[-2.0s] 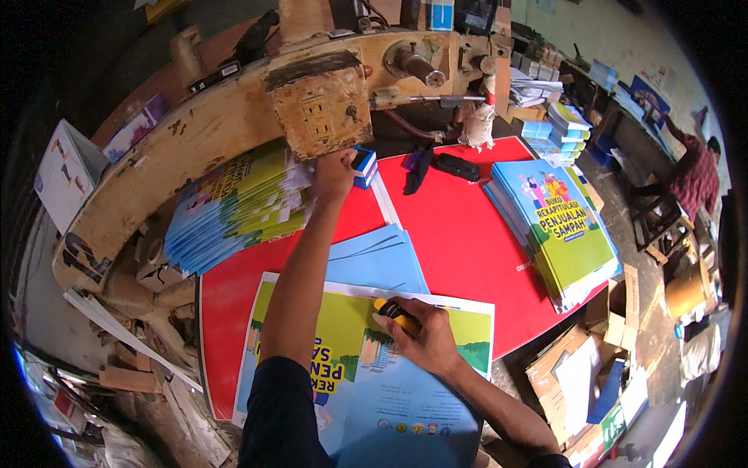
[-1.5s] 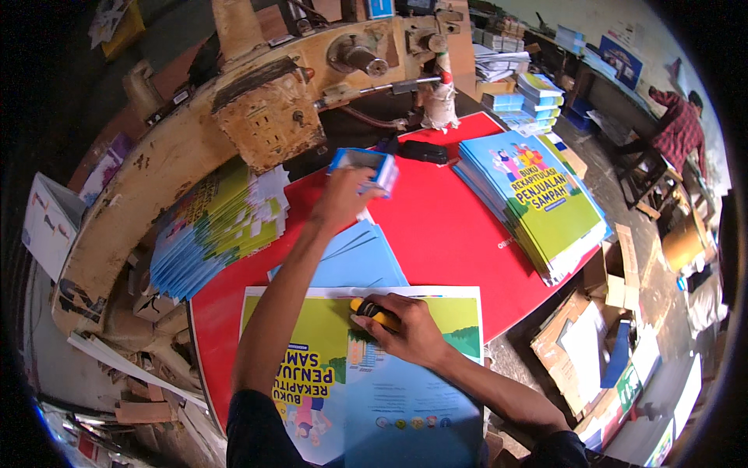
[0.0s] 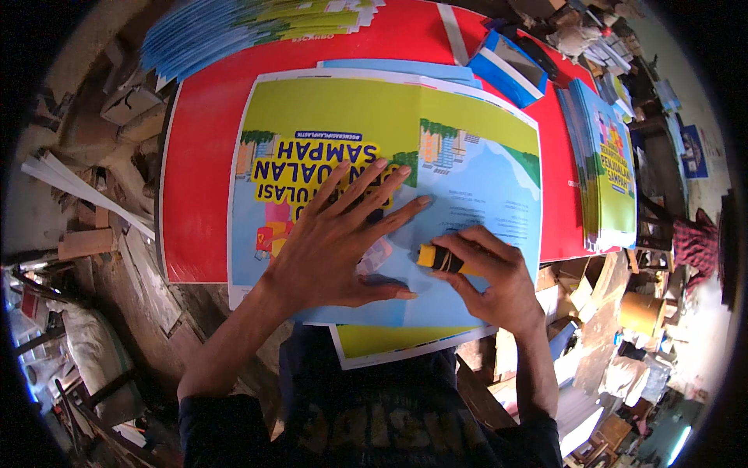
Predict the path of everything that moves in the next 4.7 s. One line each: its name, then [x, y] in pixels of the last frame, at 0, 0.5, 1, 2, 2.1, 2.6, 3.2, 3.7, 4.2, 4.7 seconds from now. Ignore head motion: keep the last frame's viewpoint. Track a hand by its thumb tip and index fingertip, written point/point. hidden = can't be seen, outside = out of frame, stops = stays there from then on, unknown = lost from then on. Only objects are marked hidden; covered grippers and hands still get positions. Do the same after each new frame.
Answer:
yellow and black stapler: [446, 260] [446, 256] [439, 259] [563, 190] [570, 193] [442, 256] [482, 227] [571, 184] [575, 198] [575, 198]
blue and green booklet: [397, 199] hidden hidden [403, 192] [402, 191] [400, 193] [399, 191] [408, 199] [420, 196] [414, 191]
right hand: [445, 278]/[440, 244] [440, 271]/[437, 240] [446, 270]/[430, 247] [549, 191]/[560, 177] [560, 195]/[572, 181] [444, 274]/[435, 241] [475, 238]/[474, 220] [533, 187]/[551, 166] [453, 219]/[467, 184] [448, 216]/[460, 183]

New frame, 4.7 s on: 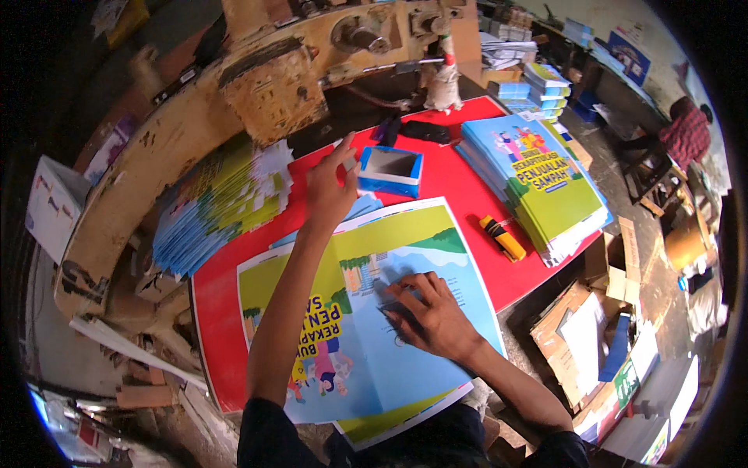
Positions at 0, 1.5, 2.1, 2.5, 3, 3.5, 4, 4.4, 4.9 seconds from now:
blue and green booklet: [356, 314] [175, 243] [211, 202] [197, 195] stops
blue and green booklet with ledger pages: hidden [352, 346] [352, 346] [352, 342] [359, 325] [358, 328] [358, 329] [361, 331] [366, 322]
left hand: [360, 170]/[355, 148] [127, 337]/[115, 283] [212, 224]/[195, 197] [308, 355]/[282, 331] [334, 360]/[322, 335] [369, 381]/[352, 345] [365, 385]/[348, 342] [362, 383]/[345, 342] [353, 370]/[333, 340]
right hand: [395, 318]/[390, 290] [379, 343]/[406, 252] unknown

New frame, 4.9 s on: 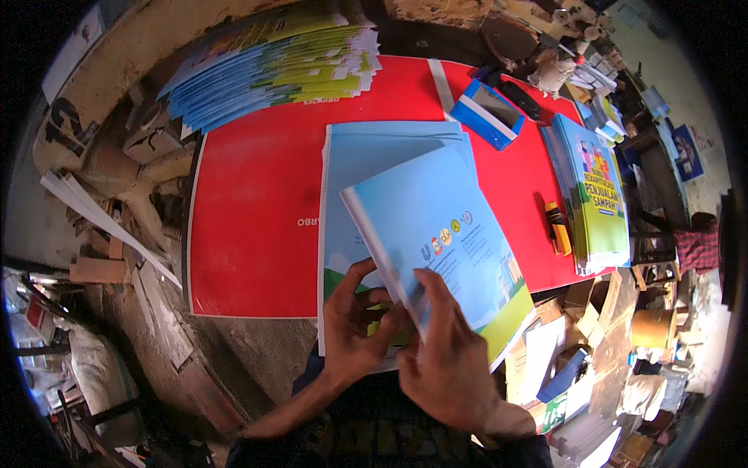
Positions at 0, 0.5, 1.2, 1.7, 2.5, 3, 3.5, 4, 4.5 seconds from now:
yellow and black stapler: [557, 228] [557, 225] [556, 221] [432, 299] [425, 296] [427, 293] [428, 292] [433, 298] [424, 306]
blue and green booklet with ledger pages: [442, 252] [431, 213] [394, 253] [383, 257] [375, 255] stops
left hand: [397, 301]/[380, 259] [204, 191]/[194, 164] [390, 242]/[396, 192] [410, 271]/[415, 202] [410, 270]/[421, 205] [409, 268]/[418, 204] [408, 269]/[416, 206] [411, 269]/[414, 205] [414, 268]/[417, 205]
right hand: [419, 335]/[427, 271] [615, 260]/[624, 243] [549, 222]/[563, 211] [440, 316]/[426, 284] [422, 314]/[417, 280] [421, 312]/[417, 276] [413, 306]/[421, 278] [419, 317]/[424, 281] [423, 323]/[418, 285]

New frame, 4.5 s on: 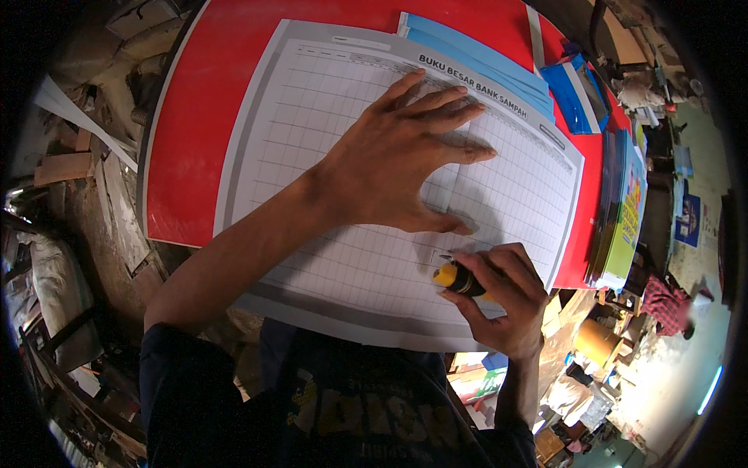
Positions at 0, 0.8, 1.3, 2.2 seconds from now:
right hand: [448, 294]/[463, 252] [431, 296]/[443, 259] [442, 305]/[455, 262] [443, 299]/[450, 257]

